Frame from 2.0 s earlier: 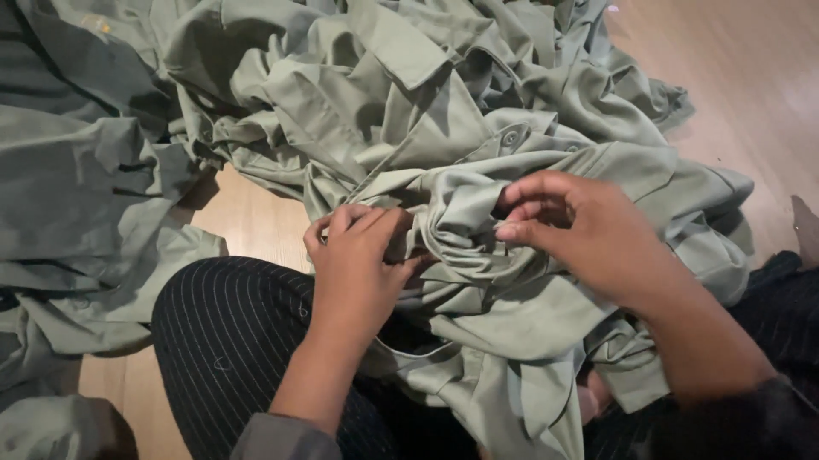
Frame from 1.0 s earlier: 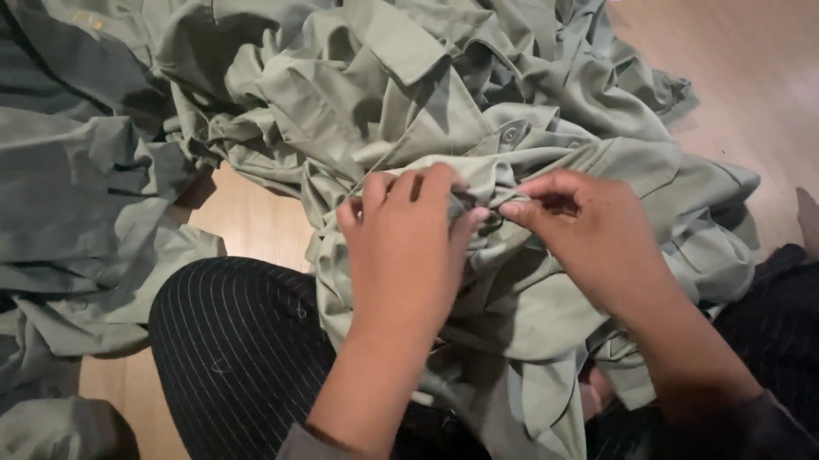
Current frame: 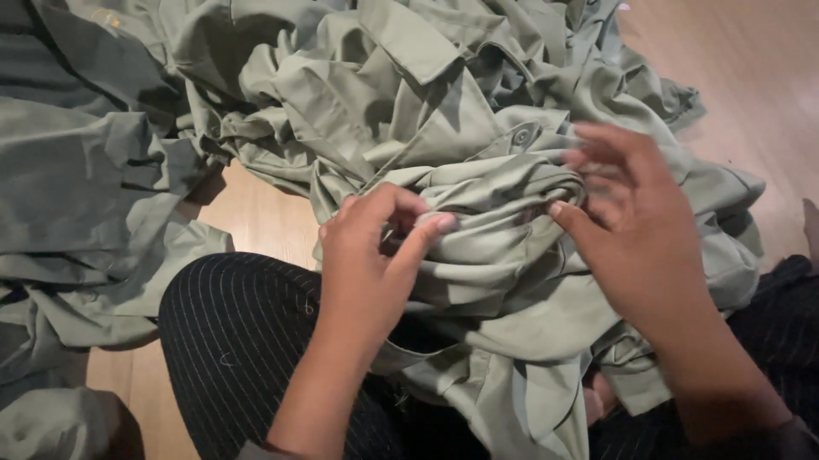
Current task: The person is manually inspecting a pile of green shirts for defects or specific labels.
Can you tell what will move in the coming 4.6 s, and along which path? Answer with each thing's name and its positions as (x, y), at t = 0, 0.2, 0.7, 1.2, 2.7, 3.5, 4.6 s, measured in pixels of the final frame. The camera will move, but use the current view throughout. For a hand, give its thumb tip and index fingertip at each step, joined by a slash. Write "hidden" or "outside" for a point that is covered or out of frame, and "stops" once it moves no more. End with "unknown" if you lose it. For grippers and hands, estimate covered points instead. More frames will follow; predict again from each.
left hand: (449, 220)/(432, 228) (468, 225)/(446, 230) (464, 236)/(439, 231) (438, 240)/(432, 210) (399, 187)/(411, 187) (406, 240)/(414, 256) (431, 263)/(407, 223)
right hand: (553, 215)/(572, 137) (529, 210)/(531, 192) (572, 204)/(562, 206) (599, 174)/(566, 160) (510, 212)/(503, 200) (578, 171)/(565, 169) (596, 195)/(605, 154)

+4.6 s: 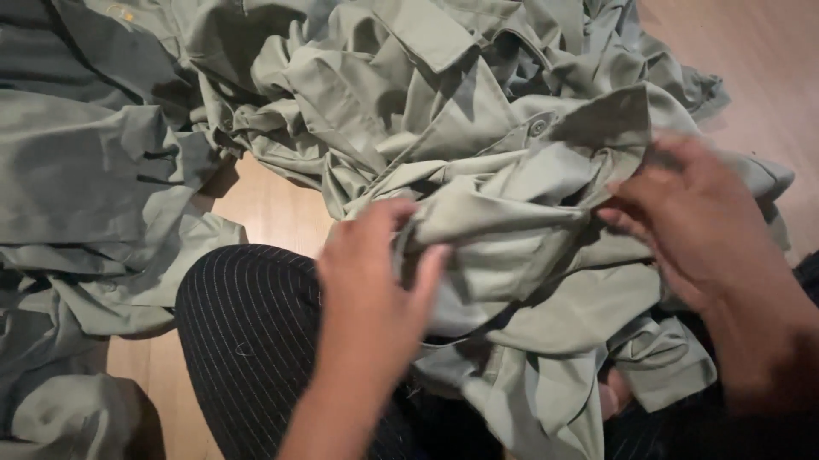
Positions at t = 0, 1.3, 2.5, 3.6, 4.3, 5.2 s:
light green button-up shirt: (537, 258) (538, 261) (535, 268) (561, 264) stops
left hand: (443, 255)/(419, 214) (392, 239)/(394, 232) (378, 257)/(384, 262) (520, 233)/(510, 218) (517, 283)/(499, 204) (530, 204)/(500, 163)
right hand: (613, 185)/(624, 143) (672, 168)/(641, 146) (594, 178)/(573, 161) (601, 199)/(593, 187) (641, 179)/(597, 162) (570, 195)/(545, 195)

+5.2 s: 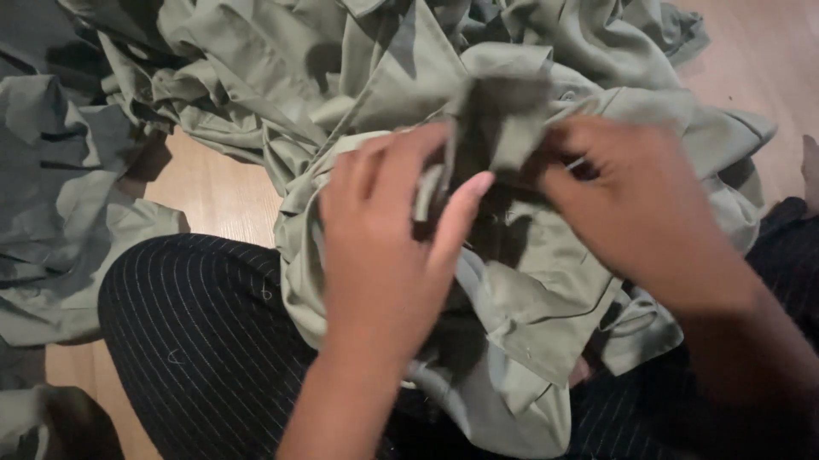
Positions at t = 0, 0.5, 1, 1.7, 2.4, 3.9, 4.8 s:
light green button-up shirt: (518, 249) (523, 253) (524, 255) (497, 252) (501, 244) (500, 251) (484, 255)
left hand: (479, 180)/(445, 130) (457, 198)/(489, 143) (468, 203)/(506, 176) (377, 196)/(389, 155) (364, 179)/(384, 151) (353, 176)/(343, 224) (401, 148)/(395, 150)
right hand: (530, 164)/(503, 164) (572, 213)/(580, 172) (558, 260)/(549, 239) (556, 229)/(480, 244) (550, 312)/(506, 309) (524, 170)/(502, 165) (429, 159)/(443, 135)

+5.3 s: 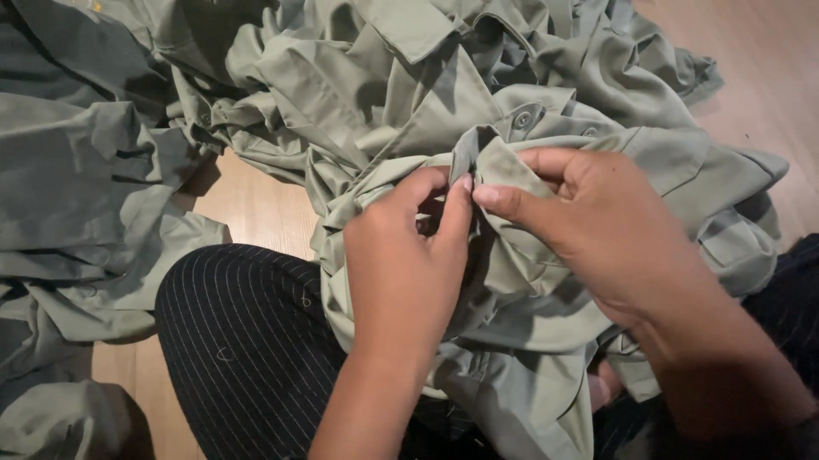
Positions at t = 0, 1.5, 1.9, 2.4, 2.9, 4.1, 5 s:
left hand: (464, 184)/(465, 190) (495, 225)/(501, 204) (487, 219)/(492, 202) (481, 216)/(500, 199) (500, 216)/(490, 215) (480, 216)/(479, 222) (473, 226)/(476, 222)
right hand: (475, 188)/(472, 168) (508, 216)/(499, 209) (508, 218)/(528, 211) (517, 222)/(492, 179) (521, 212)/(491, 197) (513, 209)/(527, 219) (500, 231)/(496, 223)

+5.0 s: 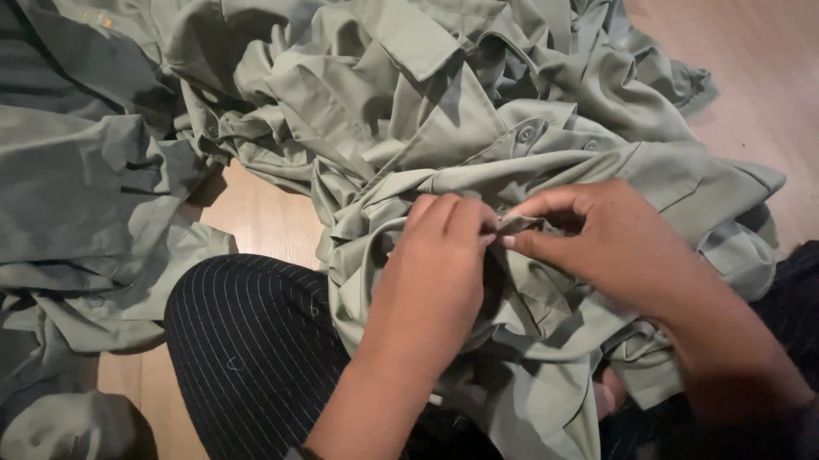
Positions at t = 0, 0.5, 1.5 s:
left hand: (481, 238)/(484, 235) (484, 224)/(490, 217) (477, 232)/(492, 211)
right hand: (507, 243)/(502, 235) (516, 222)/(511, 205) (524, 228)/(493, 206)

